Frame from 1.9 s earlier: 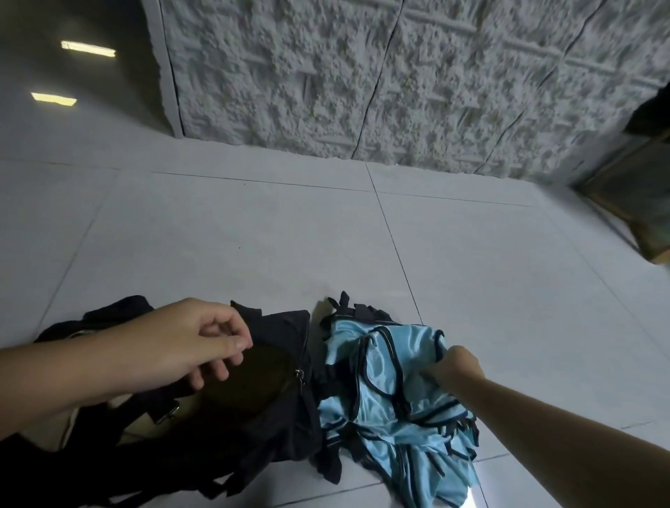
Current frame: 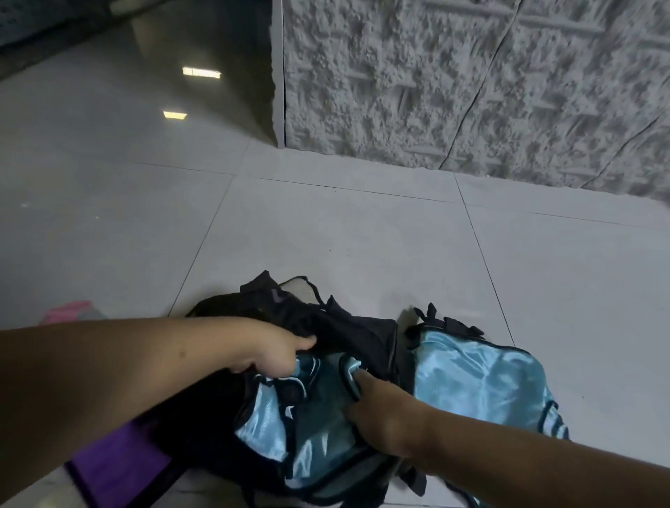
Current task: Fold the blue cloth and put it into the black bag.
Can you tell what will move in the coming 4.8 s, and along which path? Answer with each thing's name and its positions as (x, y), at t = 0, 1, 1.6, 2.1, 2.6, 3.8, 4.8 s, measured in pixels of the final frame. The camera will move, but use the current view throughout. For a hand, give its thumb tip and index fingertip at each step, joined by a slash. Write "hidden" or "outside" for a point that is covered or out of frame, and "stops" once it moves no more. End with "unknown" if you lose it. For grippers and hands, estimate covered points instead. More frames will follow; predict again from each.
blue satin cloth with black trim: (306, 419) (287, 374) (276, 384) (306, 345) stops
blue satin cloth with black trim: (482, 385) (482, 385) (482, 385) (482, 385) (482, 385) (472, 397) (480, 394)
black duffel bag: (277, 382) (306, 393) (291, 393) (293, 390) (288, 391) (304, 389) (304, 389)
left hand: (283, 364)/(315, 337) (312, 369)/(298, 358) (313, 382)/(322, 352) (312, 410)/(334, 383) (335, 402)/(330, 376) (399, 366)/(379, 373) (445, 376)/(433, 366)
right hand: (350, 400)/(344, 378) (331, 444)/(364, 443) (380, 474)/(354, 469) (372, 422)/(352, 420) (411, 392)/(394, 370) (545, 402)/(540, 406) (537, 427)/(537, 405)

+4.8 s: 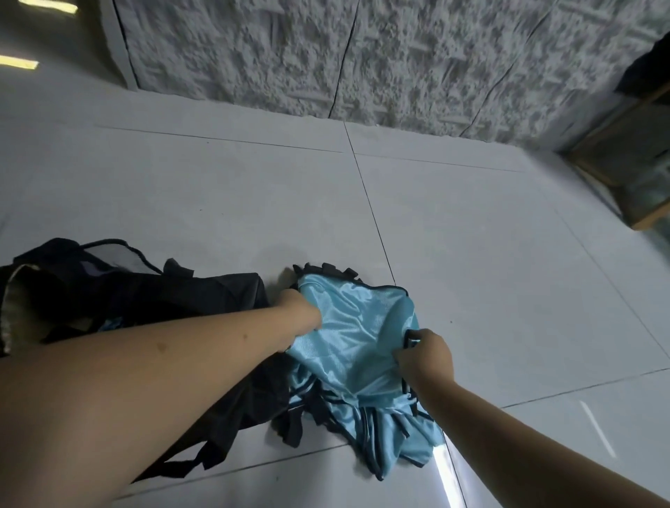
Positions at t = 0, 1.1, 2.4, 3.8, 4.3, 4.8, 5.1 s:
blue satin cloth with black trim: (356, 335) (389, 291) (318, 247) (231, 285) (243, 279) (257, 273) (274, 258)
left hand: (317, 324)/(306, 317) (379, 284)/(384, 236) (246, 257)/(271, 203) unknown
right hand: (403, 355)/(405, 336) (409, 321)/(400, 359) (410, 267)/(386, 252) (309, 316)/(265, 286) (323, 251)/(327, 227) (356, 274)/(324, 244) (360, 267)/(328, 237)

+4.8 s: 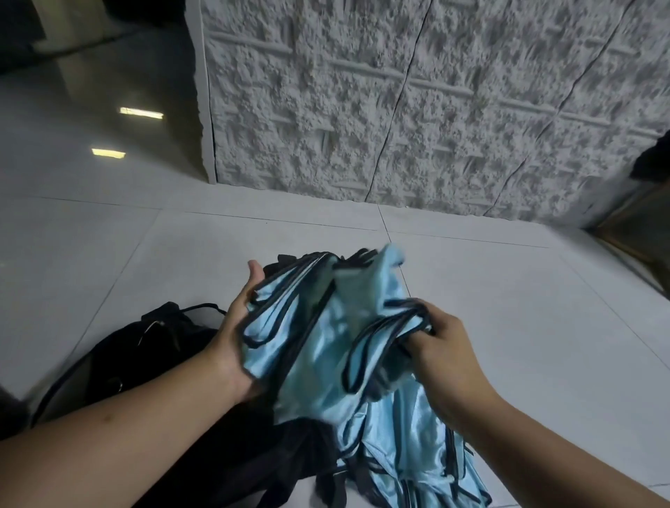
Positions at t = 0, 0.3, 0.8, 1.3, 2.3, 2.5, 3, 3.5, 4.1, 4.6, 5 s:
blue satin cloth with black trim: (327, 335) (340, 324) (306, 308) (248, 323) (226, 423) (230, 431) (226, 415) (218, 401) (194, 378) (235, 398) (230, 426)
left hand: (278, 260)/(342, 296) (281, 323)/(296, 316) (227, 310)/(248, 288) (152, 340)/(175, 329) (159, 418)/(169, 423) (172, 437)/(182, 438) (153, 398)/(159, 393) (181, 373)/(172, 385) (203, 404)/(217, 399) (182, 432)/(186, 374) (188, 467)/(199, 385)
right hand: (405, 339)/(381, 314) (409, 333)/(384, 309) (377, 286)/(364, 269) (306, 334)/(293, 306) (261, 422)/(261, 418) (257, 406)/(258, 407) (260, 395)/(283, 379) (263, 378)/(266, 376) (241, 407)/(236, 395) (271, 404)/(283, 383) (260, 437)/(269, 399)

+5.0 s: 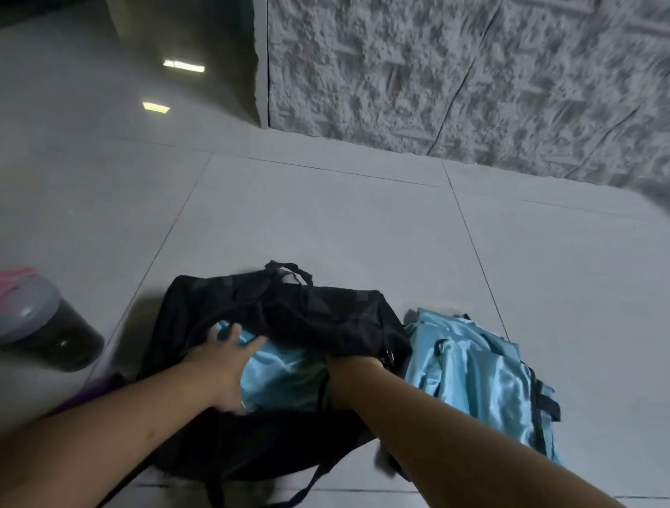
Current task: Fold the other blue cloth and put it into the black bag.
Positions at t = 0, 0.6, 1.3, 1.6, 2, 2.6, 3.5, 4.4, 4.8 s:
blue satin cloth with black trim: (285, 375) (226, 359) (226, 359) (226, 359) (226, 359) (226, 359) hidden hidden hidden
blue satin cloth with black trim: (484, 388) (484, 388) (493, 394) (499, 397) (516, 411) (481, 411) (279, 386) (285, 362) (339, 382)
left hand: (256, 412)/(262, 333) (371, 358)/(353, 355) (463, 381)/(441, 347) (477, 380)/(466, 381) (479, 379)/(481, 367) (442, 369)/(443, 354) (245, 358)/(255, 350) (257, 366)/(261, 331) (295, 363)/(289, 364)
right hand: (324, 391)/(330, 354) (376, 329)/(379, 339) (521, 409)/(534, 395) (501, 404)/(514, 403) (517, 394)/(530, 408) (475, 402)/(448, 378) (322, 346)/(318, 356) (311, 368)/(315, 334) (355, 365)/(356, 372)

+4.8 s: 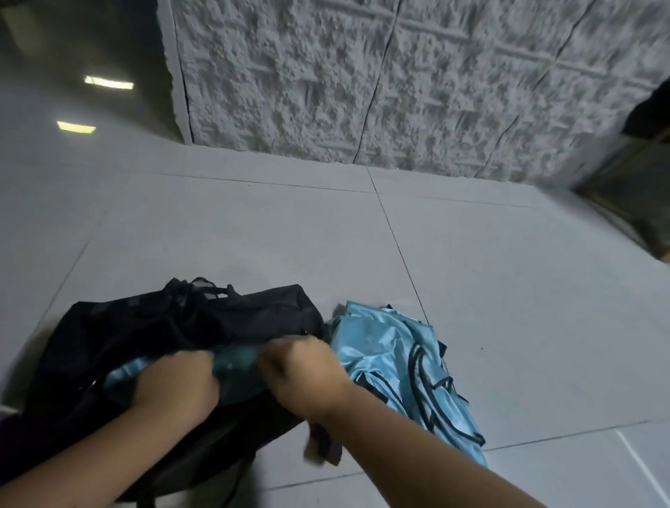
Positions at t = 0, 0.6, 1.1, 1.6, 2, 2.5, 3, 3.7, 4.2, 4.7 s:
blue satin cloth with black trim: (398, 367) (391, 373) (386, 376) (395, 376) (398, 378) (377, 360) (369, 357) (281, 343) (226, 418) (220, 403)
left hand: (213, 371)/(208, 373) (370, 359)/(349, 340) (372, 364)/(347, 349) (376, 346)/(367, 342) (382, 357)/(376, 345) (355, 328)/(333, 341) (346, 342)/(348, 322) (205, 338)/(229, 273) unknown
right hand: (266, 361)/(270, 369) (414, 386)/(417, 370) (404, 367)/(409, 361) (433, 362)/(433, 356) (445, 368)/(444, 364) (427, 354)/(438, 347) (400, 377)/(398, 379) (334, 310)/(319, 301) (243, 368)/(238, 375) (241, 372)/(238, 375)

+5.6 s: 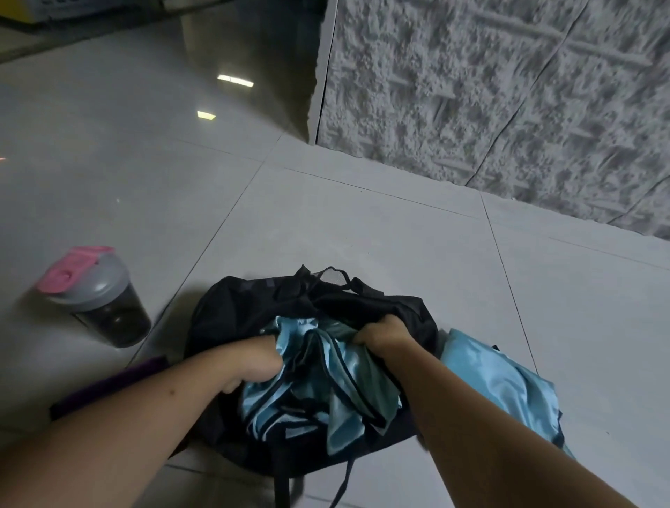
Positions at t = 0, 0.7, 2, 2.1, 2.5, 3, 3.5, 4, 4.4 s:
blue satin cloth with black trim: (319, 382) (319, 366) (313, 373) (313, 371) (330, 374) (320, 373) (326, 373) (276, 369) (298, 373)
left hand: (280, 365)/(290, 367) (256, 348)/(263, 321) (288, 389)/(268, 337) (280, 375)/(254, 336) (303, 368)/(268, 371) (262, 380)/(272, 370) (279, 404)/(298, 394) (345, 390)/(382, 369) (377, 411)/(387, 387)
right hand: (355, 345)/(362, 343) (383, 353)/(375, 353) (358, 407)/(361, 384) (365, 380)/(367, 376) (362, 406)/(361, 404) (363, 410)/(360, 397) (365, 397)/(359, 381) (372, 419)/(366, 392) (401, 416)/(407, 427)

